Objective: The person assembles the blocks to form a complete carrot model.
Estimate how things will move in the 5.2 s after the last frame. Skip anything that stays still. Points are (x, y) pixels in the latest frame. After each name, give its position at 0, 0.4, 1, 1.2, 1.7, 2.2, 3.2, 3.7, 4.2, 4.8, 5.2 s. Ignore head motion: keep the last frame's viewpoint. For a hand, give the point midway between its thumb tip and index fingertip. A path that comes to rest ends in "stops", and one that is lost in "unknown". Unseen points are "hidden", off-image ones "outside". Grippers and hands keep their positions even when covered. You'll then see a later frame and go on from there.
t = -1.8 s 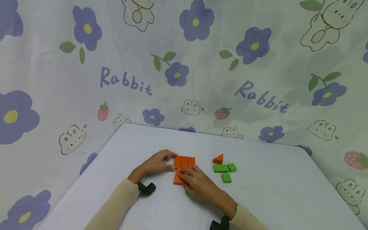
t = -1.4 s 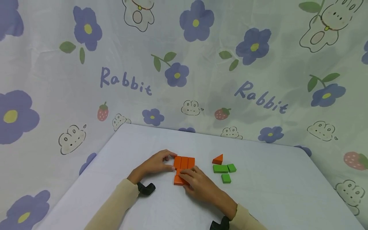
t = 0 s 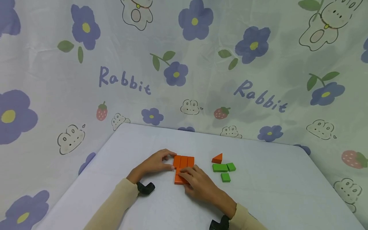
orange triangular block: (218, 158) (218, 158) (218, 158) (218, 160) (216, 154) (210, 154) (184, 184) stops
right hand: (178, 181) (177, 181) (218, 155) (219, 160) (218, 157) (213, 158) (185, 185) stops

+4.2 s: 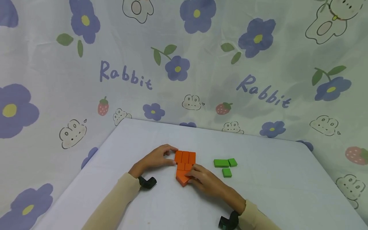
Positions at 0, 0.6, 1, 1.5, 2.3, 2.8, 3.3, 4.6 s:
green rectangular block: (221, 164) (221, 164) (221, 164) (221, 164) (221, 164) (216, 156) (197, 144) (186, 149)
right hand: (184, 182) (183, 182) (184, 182) (218, 164) (223, 167) (218, 159) (198, 147) (185, 150)

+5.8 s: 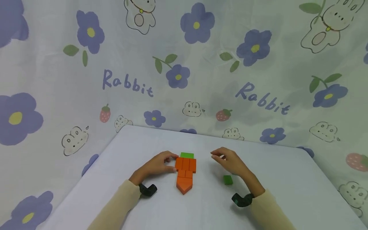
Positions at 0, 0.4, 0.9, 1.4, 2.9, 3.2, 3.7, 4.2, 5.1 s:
green square block: (236, 169) (236, 169) (236, 171) (236, 171) (232, 163) (226, 156) (209, 148) (197, 148) (195, 152)
right hand: (209, 157) (240, 168) (238, 172) (239, 172) (233, 166) (226, 159) (209, 150) (197, 150) (195, 155)

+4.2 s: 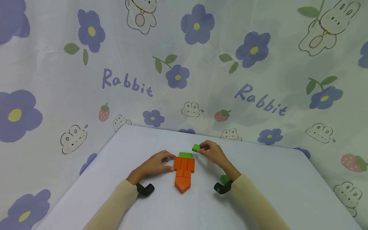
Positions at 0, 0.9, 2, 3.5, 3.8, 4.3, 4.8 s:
green square block: (225, 179) (225, 179) (225, 179) (225, 180) (225, 180) (226, 179) (230, 167)
right hand: (195, 150) (194, 154) (198, 153) (226, 181) (226, 182) (226, 181) (231, 170)

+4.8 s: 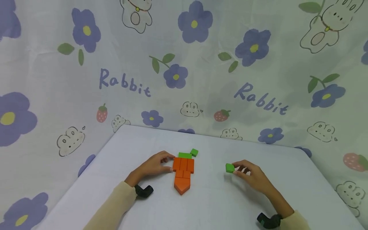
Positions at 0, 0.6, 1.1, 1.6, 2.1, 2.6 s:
green square block: (230, 168) (217, 153) (204, 143) (192, 143) (183, 144) (181, 150)
right hand: (231, 171) (218, 155) (204, 145) (191, 144) (181, 145) (180, 150)

